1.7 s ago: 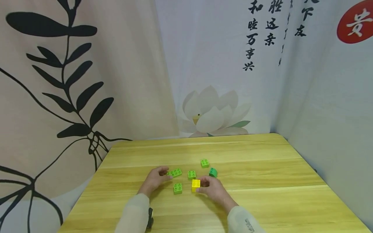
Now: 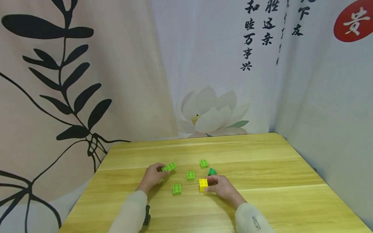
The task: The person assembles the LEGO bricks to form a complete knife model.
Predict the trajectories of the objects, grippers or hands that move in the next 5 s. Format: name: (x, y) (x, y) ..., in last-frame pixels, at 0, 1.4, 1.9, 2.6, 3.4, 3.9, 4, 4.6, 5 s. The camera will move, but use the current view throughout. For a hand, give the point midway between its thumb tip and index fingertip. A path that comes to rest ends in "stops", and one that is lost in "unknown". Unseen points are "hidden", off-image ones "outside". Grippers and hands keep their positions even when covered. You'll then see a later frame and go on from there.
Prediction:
long lime green LEGO brick: (169, 168) (195, 172) (200, 178) (202, 180) stops
left hand: (165, 169) (189, 173) (194, 179) (197, 182) stops

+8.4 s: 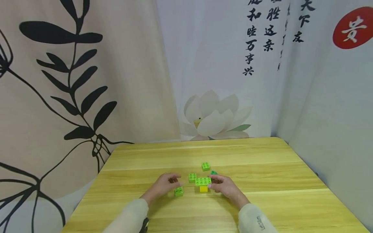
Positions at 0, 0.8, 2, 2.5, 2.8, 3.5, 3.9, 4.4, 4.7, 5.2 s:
small lime green square LEGO brick: (178, 191) (179, 191) (180, 178) (186, 173) (189, 172) (197, 172) (200, 175) (202, 177) stops
left hand: (178, 180) (175, 189) (177, 179) (182, 172) (185, 172) (194, 173) (196, 175) (198, 177) stops

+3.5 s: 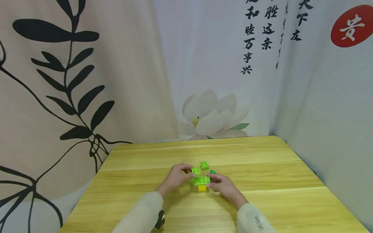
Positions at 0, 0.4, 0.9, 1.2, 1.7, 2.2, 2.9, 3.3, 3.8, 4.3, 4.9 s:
small lime green square LEGO brick: (196, 172) (199, 174) (200, 176) (202, 177) stops
left hand: (192, 172) (195, 175) (197, 177) (198, 178) stops

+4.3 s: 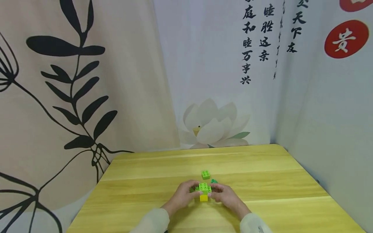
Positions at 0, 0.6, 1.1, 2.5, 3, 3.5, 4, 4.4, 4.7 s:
left hand: (199, 189) (200, 188) (199, 189) (199, 188) (193, 181) (186, 176) (185, 180) (187, 183) (187, 184)

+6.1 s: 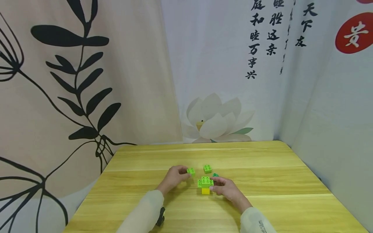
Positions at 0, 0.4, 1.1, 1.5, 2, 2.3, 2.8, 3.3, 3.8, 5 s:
small lime green square LEGO brick: (191, 172) (192, 170) (201, 173) (204, 175) stops
left hand: (188, 172) (189, 169) (198, 173) (200, 175) (202, 177) stops

